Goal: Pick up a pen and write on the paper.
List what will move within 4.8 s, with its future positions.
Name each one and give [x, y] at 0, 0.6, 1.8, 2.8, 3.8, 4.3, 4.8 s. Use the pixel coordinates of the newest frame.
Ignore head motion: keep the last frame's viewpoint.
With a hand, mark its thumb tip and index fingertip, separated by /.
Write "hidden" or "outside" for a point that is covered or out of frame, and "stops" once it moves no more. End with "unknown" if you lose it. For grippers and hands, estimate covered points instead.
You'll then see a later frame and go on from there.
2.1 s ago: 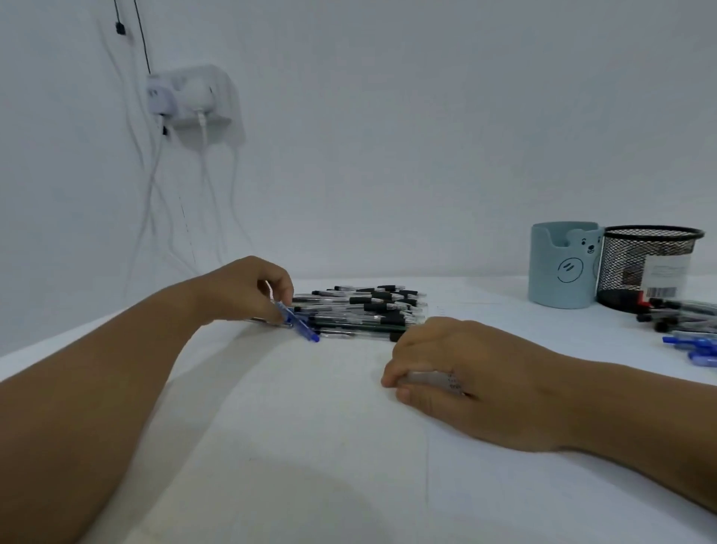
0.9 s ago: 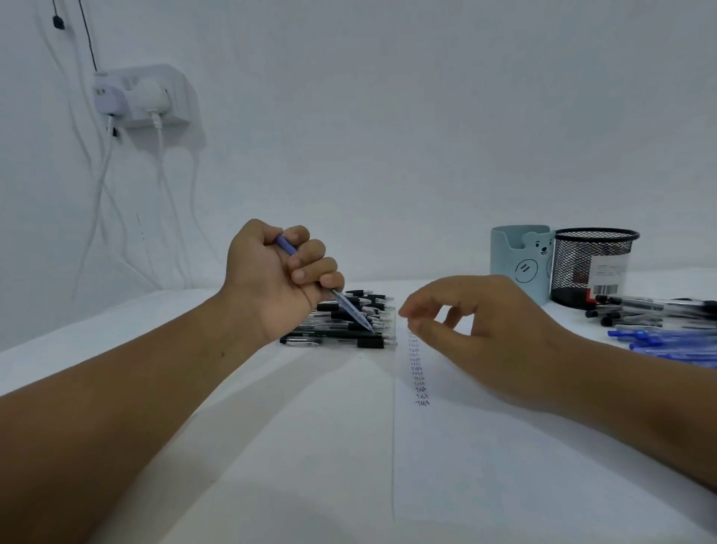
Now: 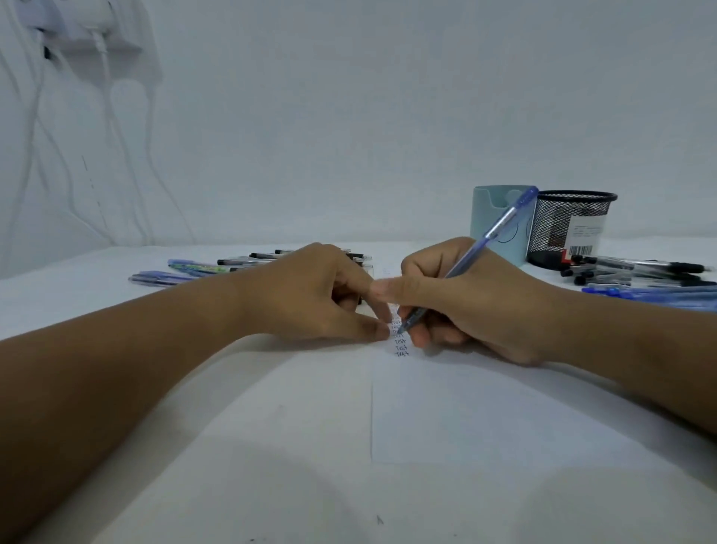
blue retractable pen: [468, 259] [448, 271] [453, 269] [472, 259] [477, 237] [652, 262] [663, 277]
left hand: [395, 328]/[389, 329] [389, 333]/[389, 333] [387, 331]/[387, 331] [384, 329]/[389, 330] [393, 298]/[390, 310] [416, 301]/[421, 310] [392, 292]/[398, 298]
right hand: [368, 289]/[420, 316] [383, 323]/[430, 327] [392, 319]/[436, 319] [390, 295]/[440, 310] [451, 205]/[429, 234] [631, 271]/[604, 261] [582, 247]/[547, 263]

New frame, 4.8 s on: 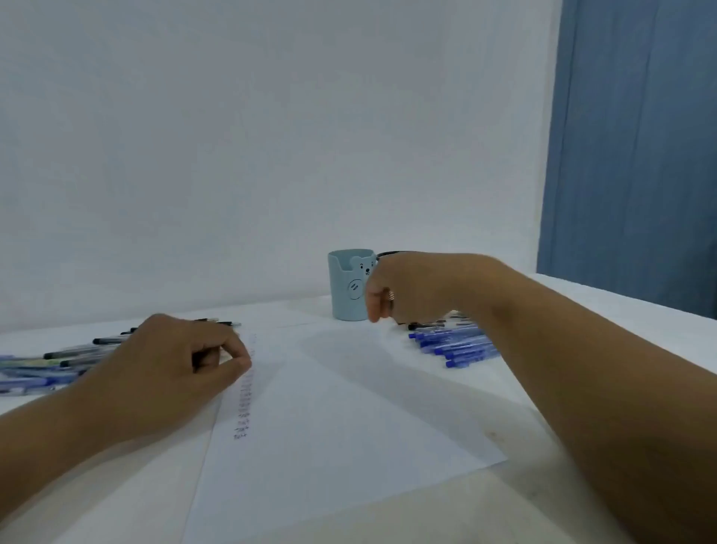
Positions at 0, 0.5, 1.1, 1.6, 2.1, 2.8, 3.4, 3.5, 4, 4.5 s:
clear pen with black grip: hidden [168, 380] [173, 378] [210, 373] [232, 321] [246, 322] [246, 310] [253, 303] [302, 317] [285, 344]
left hand: [239, 366]/[242, 373] [149, 394]/[145, 384] [164, 377]/[155, 384] [194, 367]/[187, 382] [179, 313]/[191, 307] [191, 324]/[209, 316] [191, 371]/[195, 357] [195, 375]/[200, 360] [199, 379]/[202, 376] [226, 406]/[209, 402]
right hand: [396, 305]/[373, 321] [234, 390]/[228, 401] [257, 376]/[248, 383] [241, 368]/[251, 349] [279, 322]/[284, 335] [276, 326]/[272, 326] [281, 324]/[274, 323] [279, 325]/[275, 324] [256, 346]/[263, 347] [197, 385]/[249, 399]

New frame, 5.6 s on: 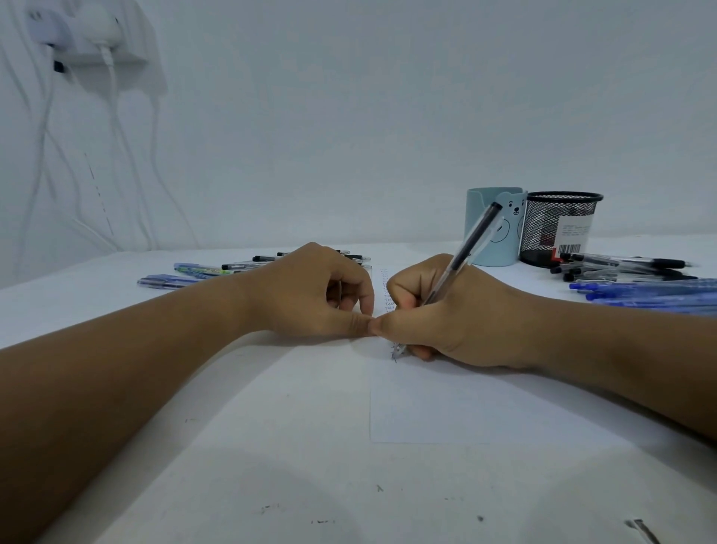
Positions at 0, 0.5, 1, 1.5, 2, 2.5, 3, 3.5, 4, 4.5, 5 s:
clear pen with black grip: [450, 277] [454, 275] [458, 271] [458, 267] [466, 241] [460, 247] [536, 226] [632, 250] [629, 253] [646, 246] [646, 246]
left hand: [381, 327]/[369, 316] [380, 328]/[368, 317] [381, 328]/[369, 317] [380, 327]/[369, 317] [381, 328]/[370, 318] [382, 327]/[368, 317] [395, 293]/[371, 306] [384, 302]/[377, 299] [377, 295]/[372, 293] [332, 266]/[333, 276] [207, 290]/[219, 281]
right hand: [372, 324]/[425, 327] [386, 324]/[434, 320] [388, 322]/[435, 318] [394, 320]/[438, 313] [447, 190]/[425, 224] [442, 213]/[417, 245] [519, 230]/[507, 230] [606, 258]/[590, 248] [632, 240]/[593, 251] [376, 288]/[370, 292] [349, 325]/[348, 333]

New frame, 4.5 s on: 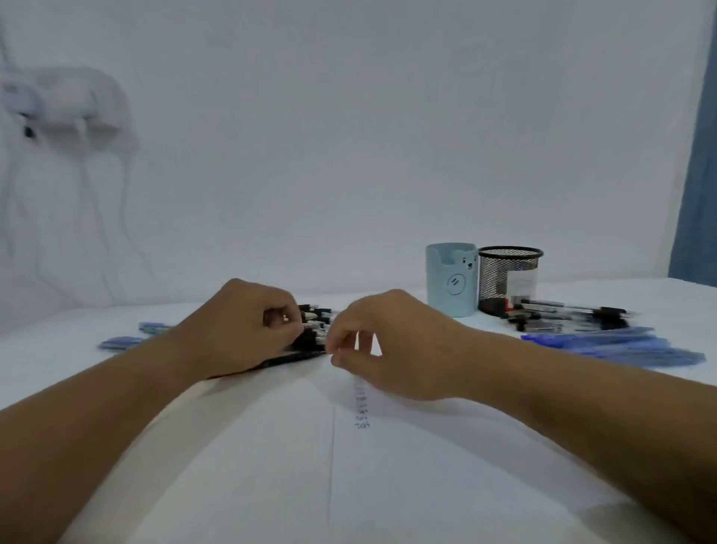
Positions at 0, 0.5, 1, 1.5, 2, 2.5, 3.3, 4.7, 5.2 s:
translucent blue stick pen: hidden [166, 347] [166, 348] [167, 350] [163, 348] [169, 264] [388, 284] [397, 336] [390, 344]
translucent blue pen cap: hidden hidden hidden hidden hidden [187, 260] [347, 324] [309, 359] [311, 360]
left hand: [294, 328]/[294, 339] [166, 356]/[180, 345] [161, 361]/[175, 348] [167, 361]/[180, 353] [165, 363]/[173, 356] [186, 276]/[190, 270] [350, 331]/[359, 329] [349, 394]/[337, 389] [348, 394]/[340, 392]
right hand: [335, 353]/[329, 356] [309, 391]/[307, 399] [312, 393]/[306, 401] [312, 393]/[308, 401] [311, 392]/[307, 400] [311, 392]/[307, 400] [353, 310]/[355, 316] [348, 354]/[354, 377] [341, 395]/[379, 392]

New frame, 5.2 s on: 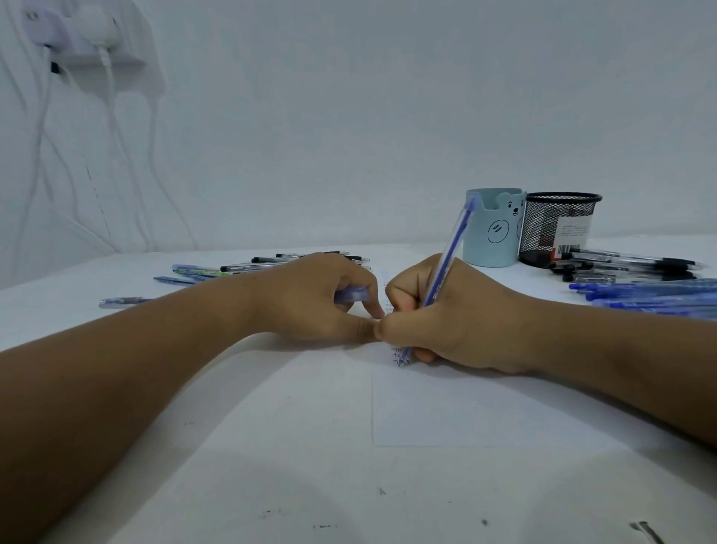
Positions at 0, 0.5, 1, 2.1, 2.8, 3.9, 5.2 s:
translucent blue stick pen: [439, 278] [438, 282] [441, 280] [442, 279] [490, 237] [453, 255] [661, 283]
translucent blue pen cap: [352, 295] [352, 294] [352, 295] [352, 294] [367, 257] [390, 268] hidden
left hand: [389, 331]/[383, 327] [390, 332]/[379, 327] [390, 332]/[381, 326] [391, 332]/[378, 326] [362, 258]/[358, 265] [378, 274]/[392, 273] [403, 301]/[407, 288]
right hand: [383, 331]/[427, 325] [380, 335]/[425, 333] [385, 333]/[431, 330] [391, 331]/[433, 329] [433, 246]/[435, 254] [404, 260]/[420, 273] [656, 284]/[615, 273]

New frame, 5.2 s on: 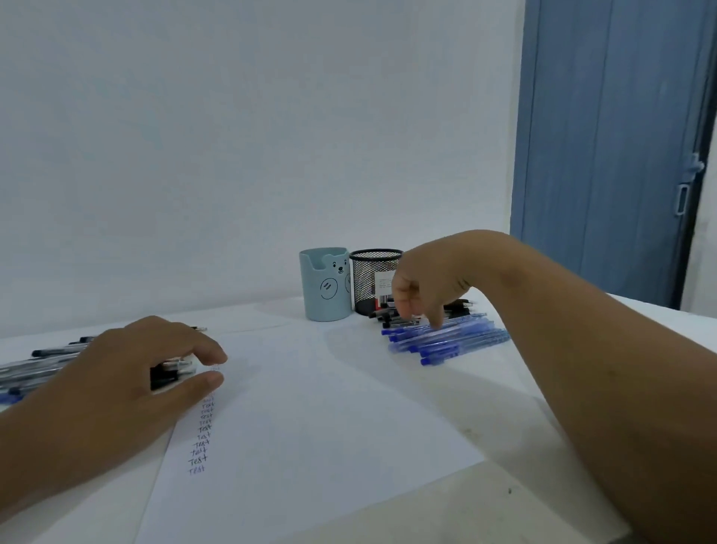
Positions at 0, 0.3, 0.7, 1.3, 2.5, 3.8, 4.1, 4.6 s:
dark green pen: hidden hidden [88, 405] [150, 387] [236, 367] stops
left hand: [215, 384]/[220, 368] [153, 398]/[160, 389] [94, 418]/[89, 410] [152, 389]/[135, 395] [186, 412]/[185, 401] [187, 413]/[188, 400] [185, 413]/[183, 403] [185, 413]/[183, 403]
right hand: [435, 327]/[408, 322] [249, 363]/[235, 361] [199, 406]/[186, 416] [179, 383]/[185, 362] [174, 446]/[211, 434] [174, 447]/[208, 440] [178, 451]/[211, 445] [178, 449]/[213, 444]

